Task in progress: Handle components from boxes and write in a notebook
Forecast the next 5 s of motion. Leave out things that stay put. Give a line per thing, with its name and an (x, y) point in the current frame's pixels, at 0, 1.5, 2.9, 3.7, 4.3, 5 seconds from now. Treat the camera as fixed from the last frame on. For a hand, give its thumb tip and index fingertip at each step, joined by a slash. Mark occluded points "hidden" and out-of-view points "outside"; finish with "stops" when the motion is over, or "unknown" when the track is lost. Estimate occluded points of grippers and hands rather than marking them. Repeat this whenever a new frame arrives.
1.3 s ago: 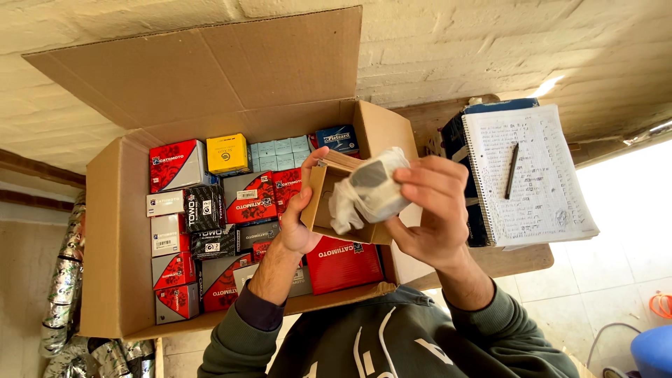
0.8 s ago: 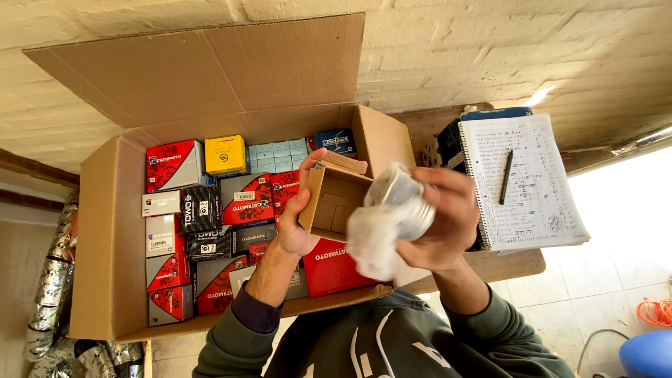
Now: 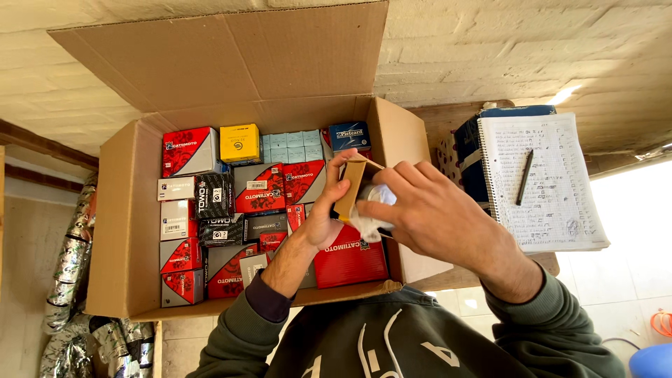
small yellow parts box: (353, 192) (380, 193) (389, 197) (537, 187) (536, 172) (508, 152)
left hand: (347, 183)/(352, 155) (354, 182)/(348, 150) (360, 185)/(374, 176) (525, 211)/(539, 165) (538, 189)/(534, 152) (517, 169)/(503, 133)
right hand: (393, 219)/(363, 206) (390, 196)/(396, 165) (379, 226)/(403, 191) (540, 216)/(565, 154) (559, 184)/(569, 139) (537, 170)/(538, 175)

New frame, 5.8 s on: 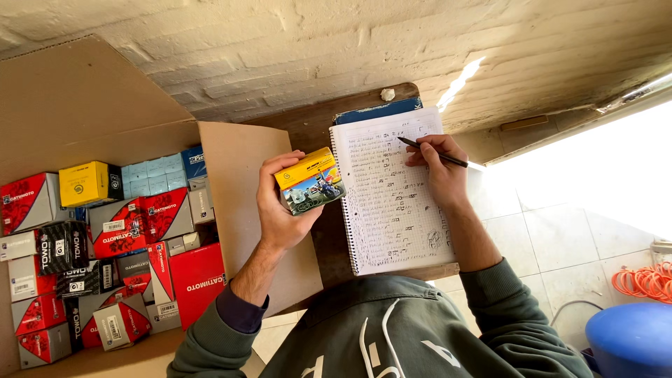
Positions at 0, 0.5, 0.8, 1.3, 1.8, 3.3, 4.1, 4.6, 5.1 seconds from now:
small yellow parts box: (310, 182) (307, 184) (308, 185) (309, 185) (314, 185) (300, 186) (304, 189) outside outside
black pen: (433, 151) (433, 163) (434, 166) (434, 170) (434, 172) (384, 184) (400, 182) (400, 182) hidden
left hand: (325, 197)/(295, 163) (323, 198)/(297, 163) (324, 198)/(298, 163) (325, 198)/(297, 163) (326, 198)/(298, 162) (321, 200)/(294, 162) (326, 198)/(300, 163) (298, 364)/(277, 336) outside
right hand: (424, 145)/(418, 141) (423, 157)/(417, 153) (423, 160)/(419, 157) (423, 163)/(419, 160) (423, 166)/(419, 162) (358, 186)/(360, 183) (420, 171)/(402, 161) (303, 359)/(281, 288) outside

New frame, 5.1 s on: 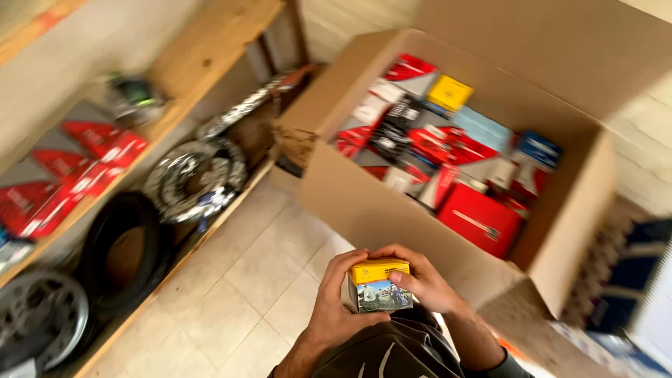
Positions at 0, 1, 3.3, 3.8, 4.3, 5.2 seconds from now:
small yellow parts box: (380, 286) (115, 38) outside outside hidden hidden
left hand: (391, 315)/(367, 256) (169, 90)/(145, 52) unknown
right hand: (388, 274)/(372, 258) (210, 81)/(212, 69) outside (192, 6)/(191, 1) (226, 171)/(236, 170) (340, 255)/(347, 257)

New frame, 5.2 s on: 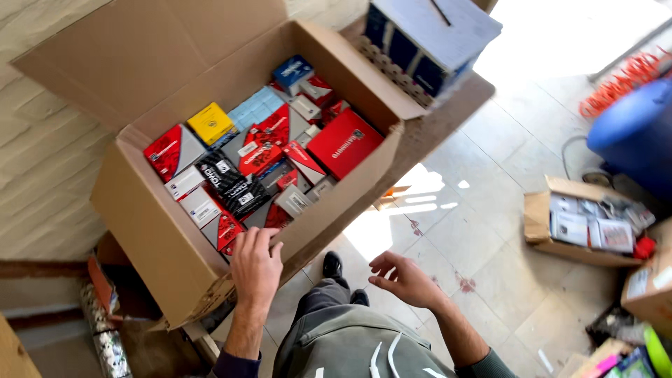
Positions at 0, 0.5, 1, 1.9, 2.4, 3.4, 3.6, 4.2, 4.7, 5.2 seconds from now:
small yellow parts box: (212, 124) (212, 124) (212, 124) (206, 133) (217, 117) (330, 96) (323, 89) (317, 82) (331, 65) (333, 82)
left hand: (282, 245)/(274, 232) (279, 248)/(278, 242) (305, 219)/(290, 211) (287, 207)/(282, 208) (251, 171)/(234, 166) (312, 83)/(327, 90) (295, 83)/(316, 83) (301, 99)/(286, 74) (319, 73)/(300, 51) (337, 88)/(309, 41)
right hand: (371, 279)/(372, 272) (320, 197)/(324, 188) (225, 136)/(201, 123) (223, 151)/(192, 121) (236, 132)/(201, 98) (351, 97)/(347, 63) (347, 84)/(355, 68) (337, 103)/(335, 33) (335, 109)/(342, 47) (350, 108)/(334, 63)

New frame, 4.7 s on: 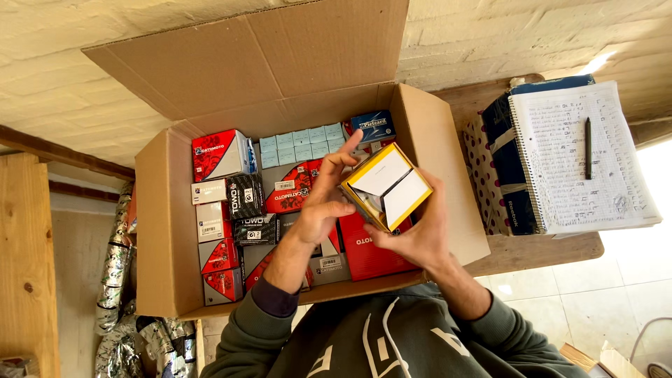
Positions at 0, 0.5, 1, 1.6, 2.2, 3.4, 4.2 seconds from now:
small yellow parts box: (386, 188) (380, 201) (379, 200) (379, 219) (375, 206) (369, 183) (432, 183)
packet of piston rings: hidden hidden (378, 199) (379, 220) (376, 208) (411, 182) (548, 162)
piston in clear plastic wrap: hidden hidden hidden hidden hidden (378, 187) (432, 187)
left hand: (356, 209)/(353, 167) (374, 222)/(374, 155) (357, 203)/(373, 158) (330, 208)/(373, 174) (322, 183)/(359, 155) (340, 184)/(338, 147) (385, 179)/(387, 140)
right hand: (366, 231)/(415, 166) (390, 227)/(392, 185) (391, 223)/(408, 196) (398, 251)/(443, 233) (375, 244)/(421, 199) (397, 205)/(428, 157) (539, 179)/(576, 156)

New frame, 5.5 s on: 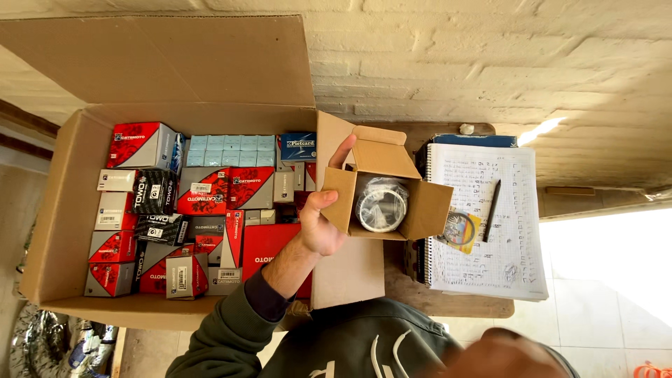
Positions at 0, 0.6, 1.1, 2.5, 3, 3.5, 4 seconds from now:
small yellow parts box: (382, 200) (374, 198) (369, 192) (372, 199) (377, 200) stops
piston in clear plastic wrap: (381, 206) (392, 208) (415, 201) (386, 204) (377, 209) stops
left hand: (335, 195)/(351, 138) (364, 206)/(358, 147) (362, 199)/(344, 139) (347, 191)/(352, 149) (324, 169)/(362, 150) (343, 182)/(376, 182) (331, 173)/(361, 171)
right hand: (318, 261)/(308, 229) (373, 228)/(398, 194) (414, 214)/(438, 178) (366, 216)/(392, 202) (415, 220)/(422, 189) (423, 220)/(435, 175) (437, 248)/(450, 207)

